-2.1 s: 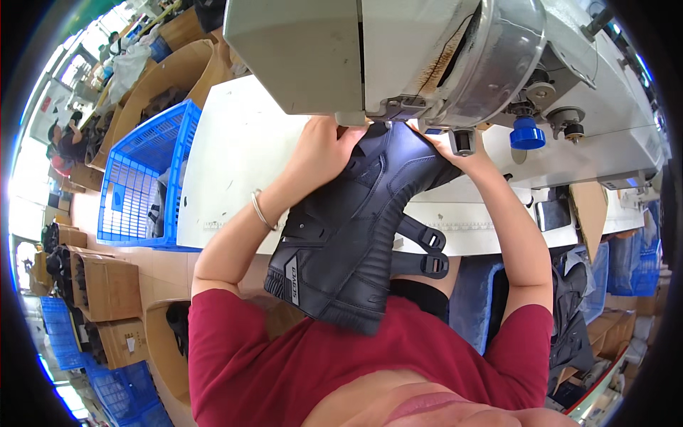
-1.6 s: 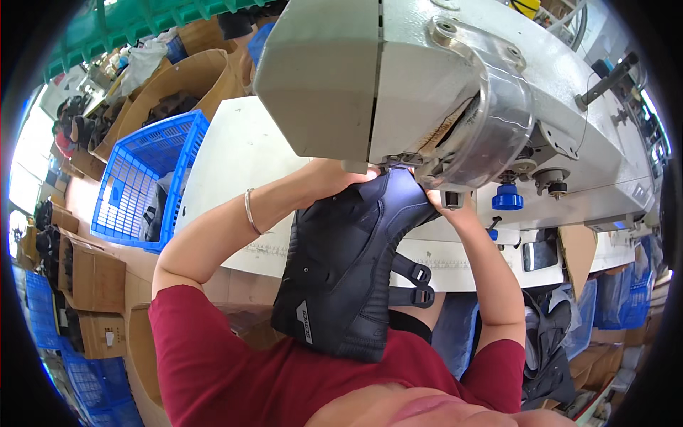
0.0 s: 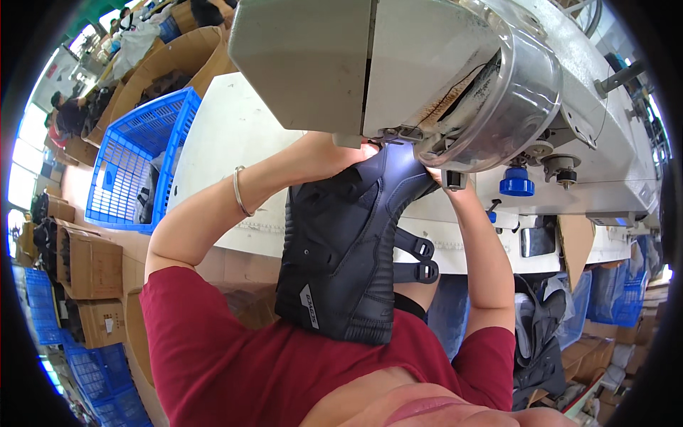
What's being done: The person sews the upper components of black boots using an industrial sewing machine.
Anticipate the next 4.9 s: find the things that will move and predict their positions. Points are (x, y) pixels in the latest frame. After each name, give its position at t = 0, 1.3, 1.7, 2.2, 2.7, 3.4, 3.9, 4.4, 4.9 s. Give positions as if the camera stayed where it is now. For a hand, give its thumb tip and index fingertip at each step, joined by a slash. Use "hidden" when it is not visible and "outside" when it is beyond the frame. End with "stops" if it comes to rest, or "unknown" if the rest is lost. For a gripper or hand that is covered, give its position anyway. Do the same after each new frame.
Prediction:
black boot upper with straps: (348, 237) (356, 237) (363, 228) (368, 232) (366, 227) (358, 224) (354, 225) (355, 219) (366, 219)
left hand: (365, 150)/(366, 142) (361, 150)/(363, 139) (364, 152)/(372, 158) (374, 164)/(375, 165) (369, 169)/(380, 151) (369, 168)/(386, 135) (367, 162)/(379, 127) (368, 148)/(376, 131) (366, 144)/(374, 128)
right hand: (438, 145)/(431, 129) (432, 151)/(437, 136) (387, 332)/(417, 251) (395, 301)/(410, 266) (383, 298)/(400, 268) (369, 299)/(387, 268) (366, 295)/(386, 258) (372, 287)/(395, 241) (396, 277)/(417, 228)

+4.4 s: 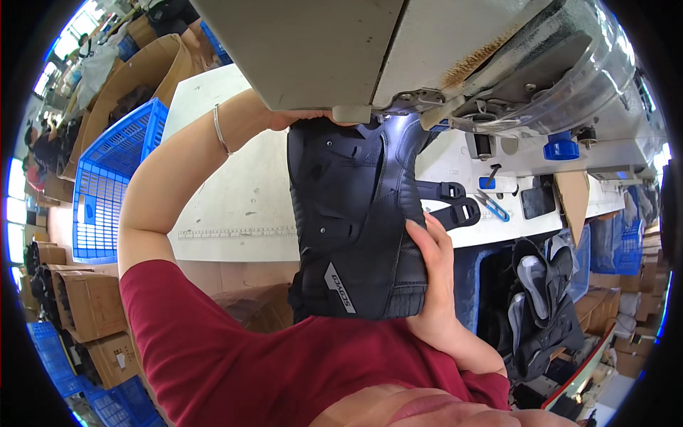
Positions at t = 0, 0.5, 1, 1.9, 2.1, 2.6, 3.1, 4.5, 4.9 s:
black boot upper with straps: (360, 206) (373, 205) (395, 197) (406, 189) (404, 187) (409, 172) (412, 162) (409, 155) (408, 149)
left hand: (363, 126)/(368, 106) (360, 122)/(364, 103) (366, 120)/(363, 105) (347, 98)/(360, 99) (343, 92)/(355, 96) (350, 80)/(359, 87) (348, 81)/(361, 92) (335, 116)/(351, 116) (335, 118)/(353, 118)
right hand: (389, 278)/(410, 226) (414, 264)/(433, 208) (444, 233)/(458, 190) (453, 209)/(467, 170) (455, 203)/(467, 164) (463, 181)/(472, 141) (479, 154)/(488, 123) (495, 175)/(494, 155) (501, 156)/(498, 136)

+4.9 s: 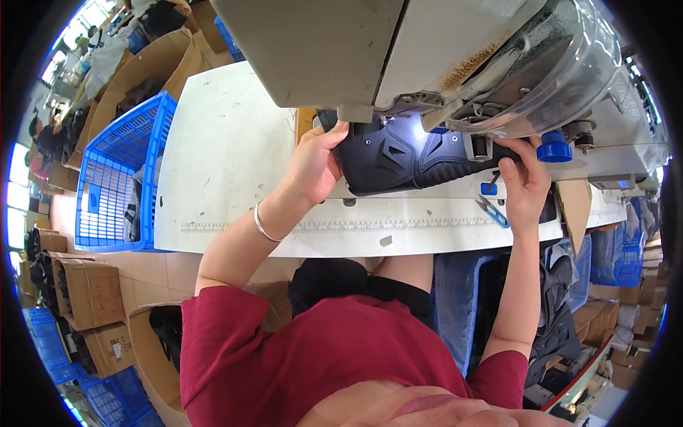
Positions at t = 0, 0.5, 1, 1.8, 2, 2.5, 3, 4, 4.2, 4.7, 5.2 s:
black boot upper with straps: (411, 149) (405, 149) (416, 139) (411, 136) (416, 147) (417, 148) (416, 149) (418, 144) (417, 137) (406, 120) (370, 122)
left hand: (341, 117)/(359, 118) (345, 122)/(361, 123) (372, 129)/(369, 110) (372, 123)/(375, 113) (370, 125)/(370, 116) (370, 129)/(369, 117) (367, 128)/(367, 117) (334, 100)/(325, 90) (347, 65)/(339, 52) (352, 107)/(359, 109) (408, 216)/(370, 168)
right hand: (502, 160)/(500, 140) (505, 155)/(508, 143) (658, 185)/(656, 179) (653, 172)/(652, 167) (639, 171)/(644, 165) (644, 188)/(639, 177) (653, 170)/(653, 164) (627, 181)/(630, 178) (580, 197)/(589, 189) (470, 91)/(472, 82) (449, 157)/(415, 151)

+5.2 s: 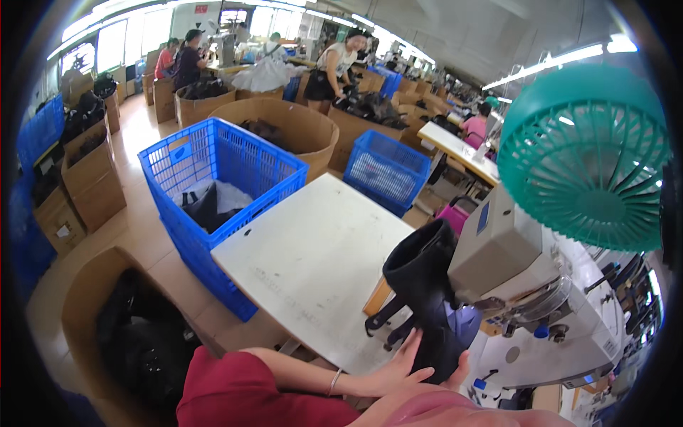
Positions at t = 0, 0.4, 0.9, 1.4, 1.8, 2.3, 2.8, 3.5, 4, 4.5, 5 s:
black boot upper with straps: (435, 304) (432, 320) (441, 311) (432, 318) (421, 271) (436, 310) (433, 319) (434, 311) (437, 317) (437, 324) (429, 321)
left hand: (429, 371)/(422, 331) (416, 325)/(437, 313) (416, 330)/(435, 314) (422, 347)/(440, 327) (448, 361)/(468, 348) (412, 329)/(430, 315) (415, 327)/(426, 318) (418, 319)/(429, 311) (415, 302)/(430, 298) (413, 284)/(431, 285) (400, 367)/(424, 351)
right hand: (467, 349)/(447, 337) (460, 344)/(449, 337) (478, 330)/(467, 333) (467, 346)/(458, 344) (471, 338)/(463, 334) (464, 344)/(456, 340) (465, 344)/(457, 342) (463, 345)/(456, 346) (450, 350)/(445, 346) (432, 348)/(428, 341) (458, 354)/(472, 338)

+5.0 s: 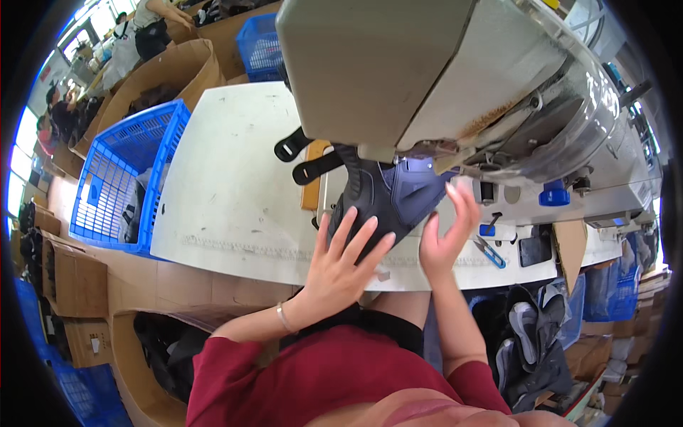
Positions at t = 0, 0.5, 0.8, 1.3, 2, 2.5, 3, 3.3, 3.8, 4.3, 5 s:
black boot upper with straps: (379, 190) (380, 189) (380, 187) (380, 179) (388, 175) (388, 175) (394, 172) (391, 170) (388, 162) (387, 147) (317, 177)
left hand: (372, 263)/(388, 234) (366, 252)/(391, 240) (367, 250)/(392, 236) (361, 234)/(396, 224) (358, 219)/(393, 207) (353, 208)/(384, 200) (345, 196)/(371, 188) (338, 185)/(376, 184) (342, 171)/(379, 169) (348, 167)/(384, 163) (347, 283)/(327, 166)
right hand: (442, 215)/(449, 192) (439, 190)/(426, 165) (442, 187)/(426, 164) (436, 177)/(439, 167) (438, 175)/(445, 169) (440, 175)/(445, 170) (441, 180)/(444, 169) (443, 182)/(449, 167) (445, 170)/(448, 161) (442, 161)/(449, 169) (395, 289)/(372, 180)

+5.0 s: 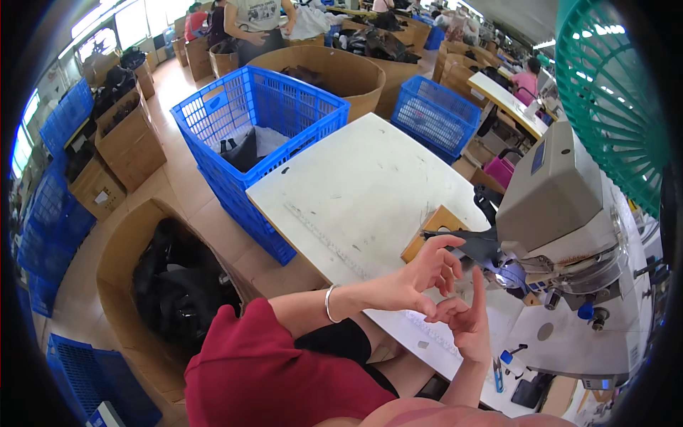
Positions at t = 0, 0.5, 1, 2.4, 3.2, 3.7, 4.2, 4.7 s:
black boot upper with straps: (482, 243) (482, 243) (482, 243) (482, 251) (476, 208) (410, 216) (374, 304) (372, 351)
left hand: (438, 322)/(465, 242) (383, 224)/(432, 214) (452, 328)/(482, 299) (454, 268)/(472, 237) (442, 226)/(448, 211) (374, 289)/(386, 271) (375, 272)/(371, 235) (405, 334)/(434, 294)
right hand: (455, 347)/(472, 269) (501, 322)/(480, 270) (487, 342)/(490, 311) (468, 296)/(464, 277) (483, 220)/(483, 225) (437, 233)/(429, 225) (404, 321)/(397, 311) (398, 343)/(393, 330)

